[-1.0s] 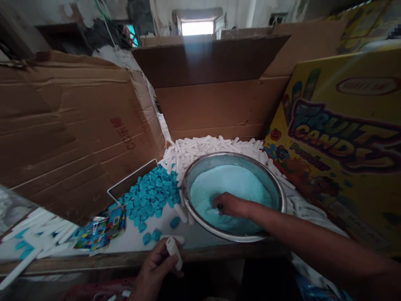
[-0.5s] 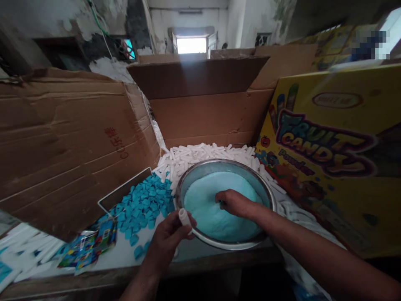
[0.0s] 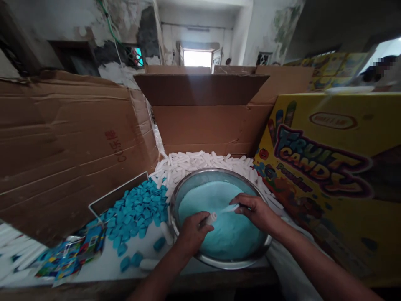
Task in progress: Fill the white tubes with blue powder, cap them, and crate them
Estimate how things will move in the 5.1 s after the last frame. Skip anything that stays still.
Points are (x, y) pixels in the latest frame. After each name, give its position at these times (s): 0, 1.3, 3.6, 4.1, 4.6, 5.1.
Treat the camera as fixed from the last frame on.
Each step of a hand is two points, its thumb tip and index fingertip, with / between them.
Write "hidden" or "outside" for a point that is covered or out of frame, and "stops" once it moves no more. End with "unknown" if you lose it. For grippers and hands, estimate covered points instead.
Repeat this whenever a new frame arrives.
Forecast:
white plastic tube: (210, 220) (210, 224) hidden (207, 218) (120, 241) (107, 262)
small white scoop: (228, 208) (219, 213) (220, 229) stops
left hand: (211, 227)/(213, 223) (211, 229)/(211, 232) unknown
right hand: (235, 209)/(229, 209) (225, 207)/(218, 213) (230, 227)/(233, 219) (233, 229)/(234, 219) (221, 267)/(213, 257) (163, 246)/(152, 243)

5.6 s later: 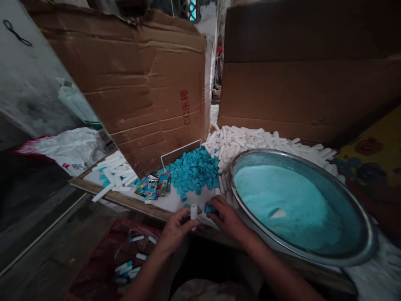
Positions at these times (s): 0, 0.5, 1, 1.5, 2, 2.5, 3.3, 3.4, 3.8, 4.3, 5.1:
white plastic tube: (194, 214) (199, 224) (203, 231) (208, 239) (206, 257) hidden hidden hidden hidden hidden hidden
white plastic tube: (210, 218) (210, 218) (210, 218) (210, 218) (210, 218) (207, 216) (183, 227) (174, 223) (168, 223) (183, 228) (170, 228)
blue plastic cap: (209, 209) (212, 224) (221, 234) (221, 237) (215, 258) hidden hidden hidden hidden hidden hidden
blue plastic cap: (196, 209) (196, 209) (196, 209) (196, 209) (196, 209) (196, 209) (196, 209) (196, 209) (196, 206) (194, 219) (196, 205)
left hand: (199, 220)/(199, 213) (203, 232)/(205, 221) (207, 240)/(209, 232) (211, 249)/(216, 240) (214, 265)/(211, 266) unknown
right hand: (210, 213)/(204, 207) (214, 226)/(205, 216) (222, 232)/(214, 233) (222, 242)/(211, 233) (223, 268)/(214, 261) (221, 230)/(213, 230) (197, 231)/(190, 225) (198, 217)/(195, 218) (196, 213)/(192, 208) (194, 226)/(189, 220) (186, 210)/(185, 209)

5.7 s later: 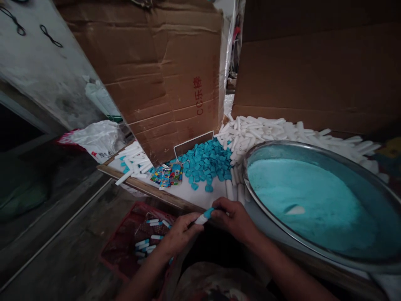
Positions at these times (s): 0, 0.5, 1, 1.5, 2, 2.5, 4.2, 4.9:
white plastic tube: (201, 220) (202, 223) (215, 216) (229, 208) (225, 206) (217, 204) hidden (291, 190)
small white scoop: (295, 210) (295, 210) (291, 209) (286, 212) (277, 204) (267, 197) hidden (310, 198)
blue plastic cap: (209, 213) (217, 209) (210, 194) stops
right hand: (214, 212)/(213, 213) (219, 209)/(215, 209) (293, 206)/(286, 210) (306, 213)/(298, 216) (301, 206)/(295, 212) (278, 204)/(268, 200) (323, 207)/(304, 201) (329, 204)/(318, 197)

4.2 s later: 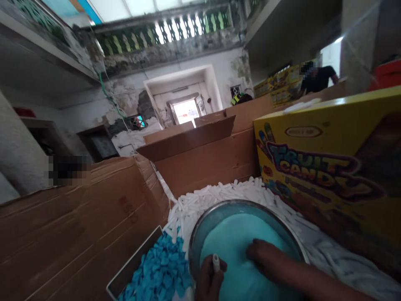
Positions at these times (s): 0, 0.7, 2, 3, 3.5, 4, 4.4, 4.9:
white plastic tube: hidden (226, 271) (235, 285) (236, 283) (236, 281) (241, 280) (150, 291) outside
small white scoop: hidden (251, 259) (237, 269) (236, 267) (244, 268) (246, 283) (247, 295) (247, 295)
right hand: (262, 265)/(251, 269) (258, 262)/(251, 259) (246, 258)/(239, 267) (242, 259)/(239, 268) (255, 256)/(244, 258) (249, 273)/(232, 261) outside outside

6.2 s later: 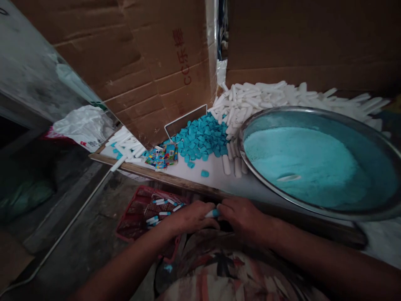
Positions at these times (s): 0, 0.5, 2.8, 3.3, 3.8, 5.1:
white plastic tube: (210, 214) (161, 201) hidden hidden hidden hidden
white plastic tube: (226, 165) (226, 165) (224, 175) (221, 174) (223, 175) (288, 171)
small white scoop: (289, 177) (289, 177) hidden (264, 170) hidden (320, 164)
left hand: (218, 223)/(216, 221) (166, 215)/(171, 201) (238, 172)/(233, 172) (235, 173)/(230, 171) (238, 176)/(233, 173) (304, 178)/(299, 181)
right hand: (223, 217)/(219, 216) (220, 196)/(217, 198) unknown

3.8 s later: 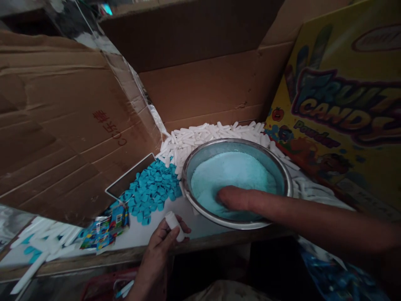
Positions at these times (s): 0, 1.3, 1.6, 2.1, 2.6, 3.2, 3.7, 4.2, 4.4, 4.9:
white plastic tube: (175, 226) (227, 196) (227, 198) (223, 197) (223, 197) (222, 196) (224, 196) (210, 194) (153, 205) (112, 240)
small white scoop: hidden (242, 182) (238, 182) (234, 180) (233, 179) (232, 179) (244, 181) (239, 193) (238, 198) (238, 198)
left hand: (180, 226)/(181, 220) (230, 203)/(230, 206) (230, 203)/(230, 207) (228, 198)/(229, 199) (227, 197)/(229, 199) (227, 197)/(229, 198) (228, 200)/(228, 200) (212, 199)/(214, 195) (161, 211)/(160, 205) (120, 238)/(123, 233)

